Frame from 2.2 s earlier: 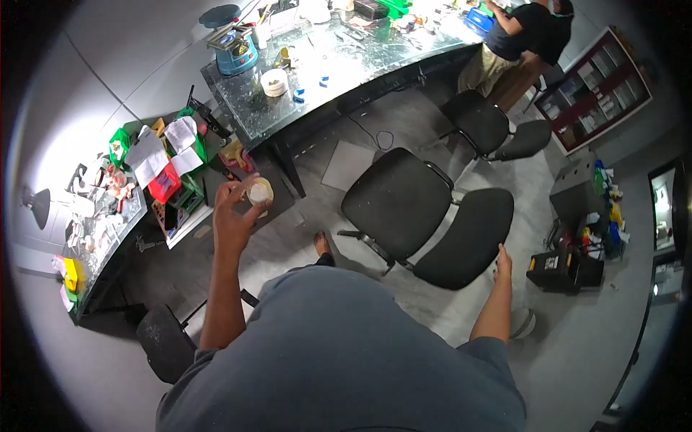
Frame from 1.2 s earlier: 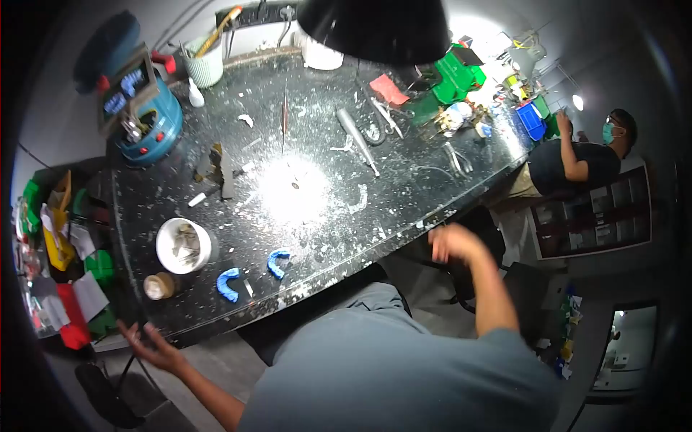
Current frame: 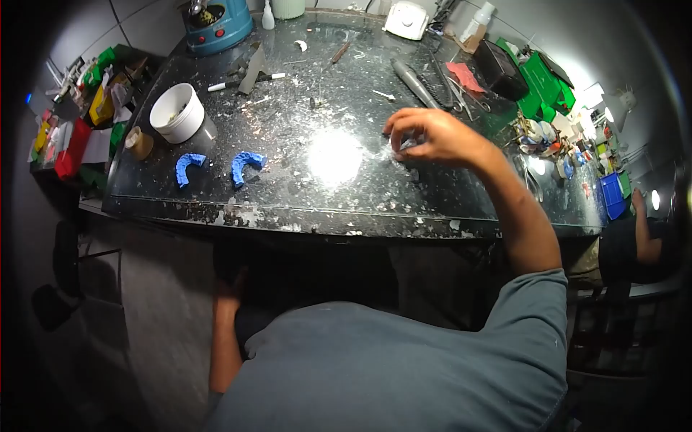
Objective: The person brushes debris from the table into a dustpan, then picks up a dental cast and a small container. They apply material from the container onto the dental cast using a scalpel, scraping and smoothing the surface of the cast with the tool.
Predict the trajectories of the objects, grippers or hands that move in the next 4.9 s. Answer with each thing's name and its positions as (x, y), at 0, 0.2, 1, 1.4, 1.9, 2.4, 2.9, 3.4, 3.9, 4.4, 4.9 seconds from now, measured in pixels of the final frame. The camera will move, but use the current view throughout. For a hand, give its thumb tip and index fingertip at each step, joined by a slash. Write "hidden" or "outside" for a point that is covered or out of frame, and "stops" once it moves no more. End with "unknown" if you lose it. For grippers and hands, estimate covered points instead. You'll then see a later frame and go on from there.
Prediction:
clear dental aligner: (396, 150) (391, 145) (407, 20) (451, 25) (491, 34) (485, 61) (453, 65) (455, 67) (485, 45) (482, 57) hidden
left hand: (243, 268)/(228, 264) (233, 257)/(221, 254) (242, 272)/(210, 261) (249, 260)/(217, 251) (174, 265)/(169, 252) (116, 254)/(123, 236) (256, 187)/(254, 163) (161, 230)/(170, 223) (146, 233)/(157, 224) (146, 261)/(154, 251) (154, 251)/(163, 241)
right hand: (399, 152)/(401, 142) (391, 138)/(391, 128) (399, 13)/(397, 10) (498, 13)/(497, 5) (491, 34)/(490, 31) (485, 59)/(484, 48) (460, 59)/(466, 62) (459, 56)/(457, 57) (478, 47)/(481, 33) (479, 50)/(475, 39) (446, 56)/(454, 53)

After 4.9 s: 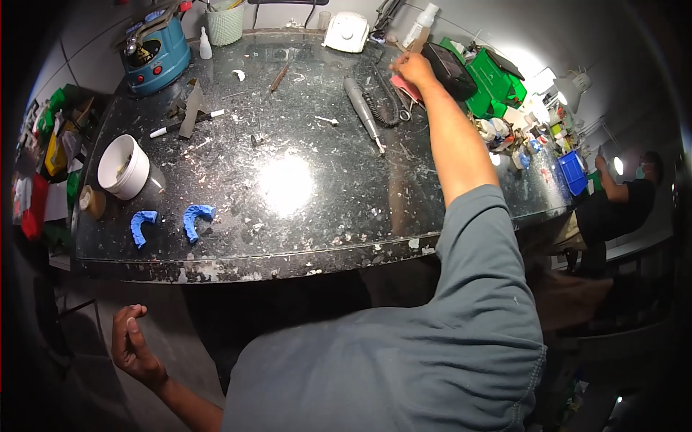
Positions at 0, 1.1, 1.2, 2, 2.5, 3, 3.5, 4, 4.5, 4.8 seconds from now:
pink wax sheet: (403, 86) (443, 108) (441, 112) hidden hidden hidden hidden (446, 108) stops
metal scissors: (405, 107) (405, 107) (405, 107) (414, 111) (426, 112) hidden hidden hidden hidden hidden
gray rotary handpiece: (362, 110) (362, 110) (362, 110) (362, 110) (362, 110) (362, 110) (378, 92) (394, 88) stops
white-tipped polishing bur: (327, 120) (327, 120) (327, 120) (327, 120) (327, 120) (327, 120) (327, 120) (325, 119) (271, 121) (283, 124)
gray and yellow sandpaper: (191, 109) (191, 109) (191, 109) (191, 109) (191, 109) (191, 109) (191, 109) (191, 109) (191, 109) (202, 101)
right hand: (389, 66)/(397, 61) (440, 87)/(448, 85) (424, 92)/(432, 95) (407, 95)/(424, 101) (417, 98)/(425, 97) (381, 94)/(389, 90) (376, 102)/(391, 93) (330, 124)/(334, 111) (268, 129)/(258, 118) (269, 131)/(266, 124)

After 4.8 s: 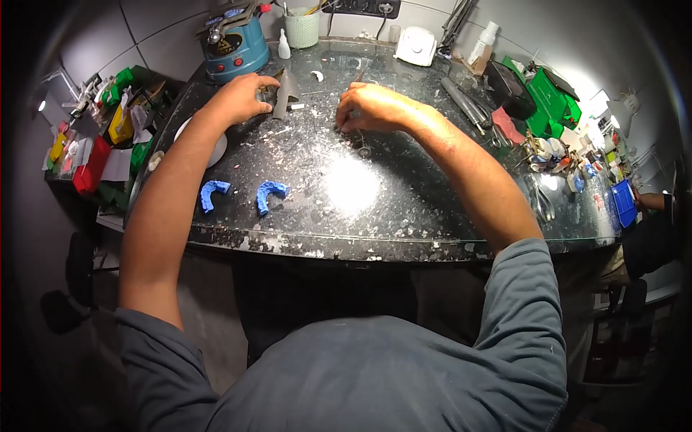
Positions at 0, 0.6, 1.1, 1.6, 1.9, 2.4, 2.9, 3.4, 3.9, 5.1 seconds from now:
white-tipped polishing bur: (359, 123) (380, 133) (451, 127) hidden hidden hidden hidden hidden hidden hidden
gray and yellow sandpaper: (283, 94) (286, 93) (256, 75) (243, 73) (235, 83) (215, 95) stops
black and white marker: (292, 107) (291, 104) (267, 77) (247, 91) (197, 100) stops
wooden brush with red tip: hidden hidden hidden hidden hidden hidden hidden (148, 209) hidden (198, 316)
left hand: (269, 105)/(275, 80) (286, 103)/(295, 87) (254, 81)/(263, 71) (238, 98)/(244, 84) (224, 97)/(229, 79) (329, 322)/(341, 310) (339, 298)/(341, 294) (317, 299)/(319, 296) (140, 242)/(152, 231) (129, 255)/(136, 250)
right hand: (347, 128)/(343, 121) (384, 133)/(382, 124) (458, 130)/(458, 124) (340, 85)/(340, 80) (316, 89)/(313, 84) (317, 91)/(319, 85) (330, 77)/(343, 72) (383, 134)/(398, 155) (141, 244)/(142, 226) (220, 271)/(217, 265)

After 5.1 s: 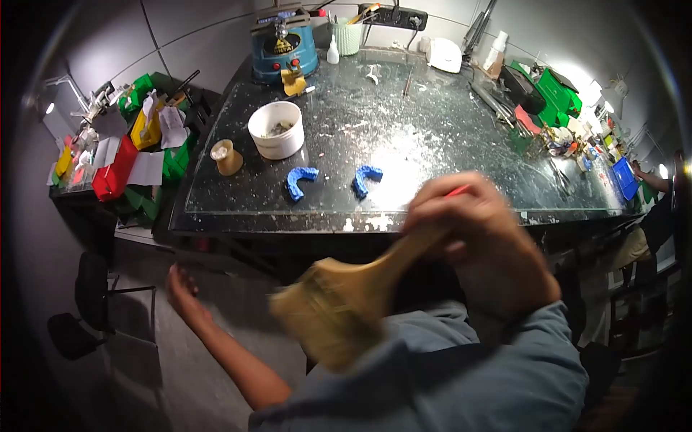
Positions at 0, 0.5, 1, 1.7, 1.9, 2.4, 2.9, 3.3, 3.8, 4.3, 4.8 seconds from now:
blue dental cast: (365, 177) (365, 177) (372, 178) (305, 147) (331, 169) (357, 168) stops
wooden brush with red tip: (362, 286) (326, 70) (345, 85) (373, 144) (426, 129) (335, 72) (373, 55) (391, 69) (395, 69) (441, 74) (411, 62)
pink dustpan: (194, 240) (194, 240) (194, 240) (194, 240) (194, 240) (194, 240) (194, 240) (197, 247) (201, 257) (205, 267) (197, 278)
left hand: (173, 263)/(179, 258) (293, 121)/(258, 93) (372, 165)/(353, 138) (304, 151)/(300, 145) (333, 172)/(327, 167) (311, 180)/(305, 157) (179, 260)/(182, 254) (201, 237)/(195, 232) (205, 241)/(203, 237) (210, 297)/(209, 301) (205, 313)/(204, 315)
right hand: (421, 213)/(400, 216) (346, 49)/(348, 55) (366, 56)/(366, 65) (391, 100)/(385, 111) (433, 80)/(429, 93) (346, 51)/(353, 56) (377, 40)/(383, 46) (402, 45)/(401, 52) (407, 48)/(408, 53) (439, 57)/(445, 63) (413, 54)/(419, 51)

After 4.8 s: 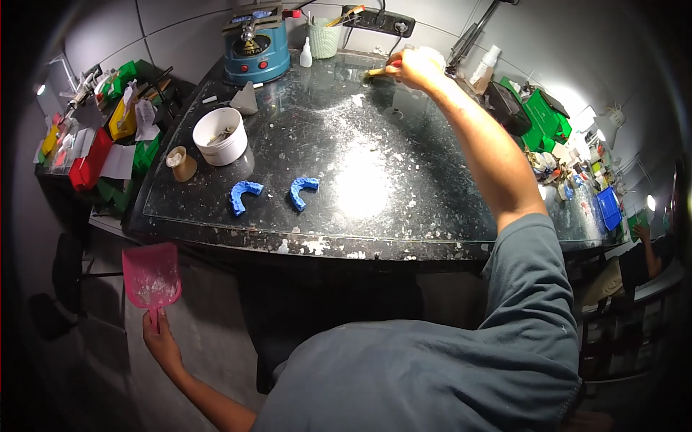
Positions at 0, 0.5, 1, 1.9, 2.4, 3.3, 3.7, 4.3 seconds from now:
wooden brush with red tip: (384, 71) (319, 89) (352, 88) (415, 92) (325, 118) (384, 138) (366, 137) (382, 160)
pink dustpan: (151, 278) (182, 267) (326, 234) (323, 221) (326, 222) (353, 185) stops
left hand: (159, 311)/(159, 312) (162, 334)/(154, 317) (300, 272)/(284, 267) (287, 247)/(271, 241) (287, 247)/(264, 245) (323, 198)/(299, 185) (317, 196)/(297, 182) (318, 204)/(297, 187)
right hand: (384, 64)/(393, 60) (334, 74)/(334, 75) (367, 82)/(363, 80) (401, 73)/(416, 78) (348, 116)/(342, 104) (365, 111)/(390, 113) (353, 122)/(369, 120) (371, 115)/(395, 125)

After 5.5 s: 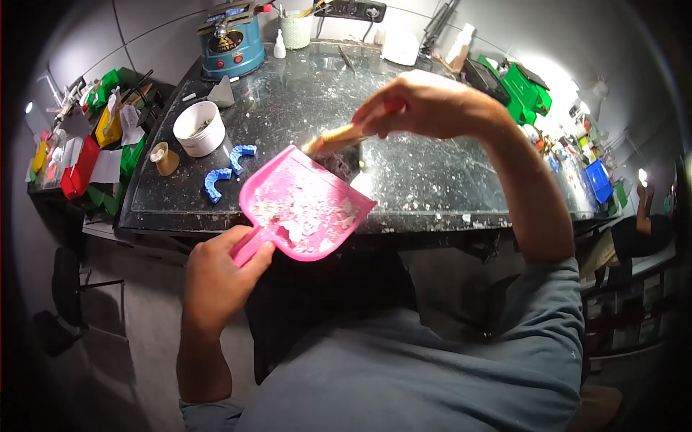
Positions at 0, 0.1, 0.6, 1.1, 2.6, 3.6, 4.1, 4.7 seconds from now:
small curved white fragment: hidden (279, 244) (253, 340) hidden hidden (241, 308) (239, 301) (246, 301)
wooden brush with red tip: (341, 137) (354, 108) (360, 128) (420, 182) (280, 192) (479, 177) (430, 122) (381, 87)
pink dustpan: (305, 206) (297, 216) (263, 311) (260, 282) (248, 280) (249, 286) (244, 278) (250, 275)
left hand: (271, 245)/(258, 240) (263, 265)/(253, 256) (249, 350)/(241, 344) (248, 311)/(242, 306) (231, 305)/(228, 312) (236, 316)/(233, 316) (233, 311)/(229, 310) (240, 309)/(236, 308)
right hand: (365, 126)/(358, 114) (366, 108)/(365, 104) (344, 111)/(365, 114) (373, 118)/(386, 122) (204, 179)/(220, 163) (467, 139)/(472, 142) (411, 91)/(419, 99) (372, 87)/(385, 84)

